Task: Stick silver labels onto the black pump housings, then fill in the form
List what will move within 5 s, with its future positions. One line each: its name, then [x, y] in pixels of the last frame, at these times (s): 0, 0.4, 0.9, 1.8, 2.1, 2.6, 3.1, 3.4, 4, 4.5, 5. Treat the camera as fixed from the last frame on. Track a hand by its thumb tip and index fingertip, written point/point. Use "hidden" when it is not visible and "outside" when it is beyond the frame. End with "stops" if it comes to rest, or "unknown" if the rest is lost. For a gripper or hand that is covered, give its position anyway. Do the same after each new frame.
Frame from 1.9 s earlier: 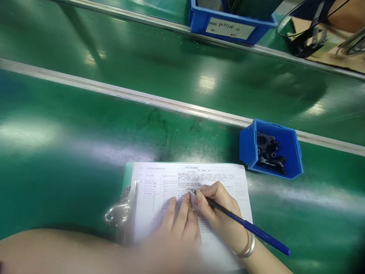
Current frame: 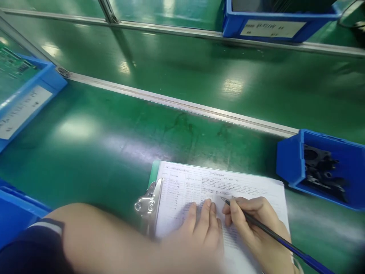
blue and black ballpoint pen: [275, 237] [283, 251] [280, 246] [283, 245] [283, 244] [287, 246] [271, 234] [285, 245] [286, 245] [284, 240] [294, 252]
left hand: [226, 259]/[219, 219] [226, 266]/[218, 223] [225, 267]/[219, 221] [224, 266]/[219, 221] [225, 267]/[220, 222] [224, 264]/[218, 220] [220, 247]/[218, 218] [225, 267]/[220, 221] stops

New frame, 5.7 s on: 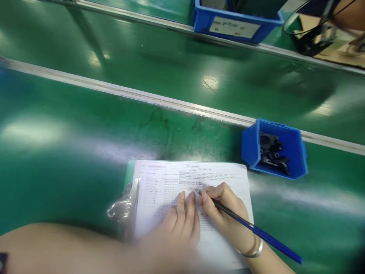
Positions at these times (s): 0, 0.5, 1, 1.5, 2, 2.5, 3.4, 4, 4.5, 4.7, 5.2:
blue and black ballpoint pen: [248, 225] [247, 225] [249, 222] [249, 223] [249, 223] [251, 221] [234, 209] [248, 214] [247, 215] [255, 219] [251, 224]
left hand: [202, 248]/[198, 209] [202, 248]/[198, 210] [204, 247]/[198, 208] [203, 248]/[199, 208] [203, 248]/[199, 208] [204, 248]/[199, 208] [192, 241]/[204, 217] [203, 253]/[197, 208] [203, 250]/[196, 207] stops

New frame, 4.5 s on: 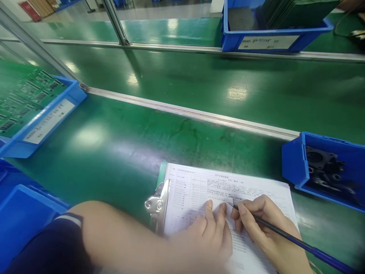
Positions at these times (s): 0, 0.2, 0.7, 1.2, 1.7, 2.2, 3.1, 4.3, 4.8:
blue and black ballpoint pen: [293, 240] [305, 247] [300, 252] [297, 249] [297, 250] [299, 250] [300, 251] outside [303, 263]
left hand: [235, 271]/[226, 221] [234, 272]/[229, 224] [233, 270]/[227, 223] [234, 268]/[228, 225] [233, 267]/[228, 225] [234, 269]/[229, 226] [234, 268]/[228, 225] outside/[224, 230] outside/[227, 231]
right hand: [240, 207]/[248, 217] [240, 209]/[248, 217] [238, 206]/[248, 218] [237, 204]/[248, 217] [240, 205]/[251, 218] [241, 205]/[252, 217] [240, 204]/[250, 216] [317, 210]/[323, 208] [242, 223]/[251, 233]

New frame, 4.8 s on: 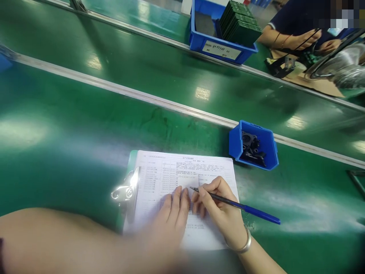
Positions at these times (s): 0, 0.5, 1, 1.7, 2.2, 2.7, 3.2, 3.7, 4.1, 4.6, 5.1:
blue and black ballpoint pen: [236, 205] [225, 206] [226, 209] [225, 208] [229, 210] [227, 209] [227, 208] [231, 211] [228, 208] [229, 208] [230, 212]
right hand: [201, 190]/[207, 196] [193, 188]/[196, 192] [192, 190]/[197, 194] [192, 187]/[196, 193] [194, 186]/[199, 192] [193, 186]/[198, 192] [195, 186]/[200, 192] stops

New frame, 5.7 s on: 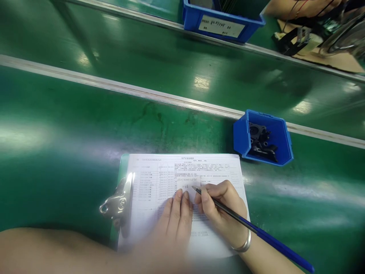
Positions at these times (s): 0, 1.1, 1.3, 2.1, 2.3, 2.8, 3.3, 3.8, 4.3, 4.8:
blue and black ballpoint pen: [250, 226] [241, 218] [252, 218] [250, 186] [254, 186] [256, 198] [241, 225] [243, 227] [241, 225] [240, 225]
left hand: [200, 265]/[192, 204] [200, 264]/[193, 205] [201, 262]/[193, 203] outside/[195, 211] outside/[194, 209] outside/[195, 210] outside/[194, 211] [202, 270]/[193, 209] [193, 247]/[192, 207] [198, 258]/[193, 209]
right hand: [202, 191]/[210, 197] [200, 190]/[207, 197] [205, 189]/[213, 197] [218, 174]/[224, 182] [221, 173]/[228, 182] [215, 185]/[222, 192] [197, 199]/[205, 205] [199, 197]/[207, 203] [198, 197]/[205, 202] [197, 196]/[204, 201]

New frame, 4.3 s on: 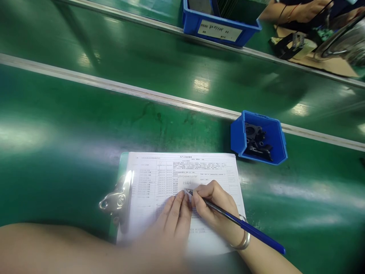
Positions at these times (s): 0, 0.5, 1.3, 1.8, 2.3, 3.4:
left hand: [190, 243]/[190, 204] [194, 254]/[191, 206] [202, 271]/[190, 207] [202, 268]/[192, 206] [197, 261]/[192, 206] [200, 264]/[192, 205]

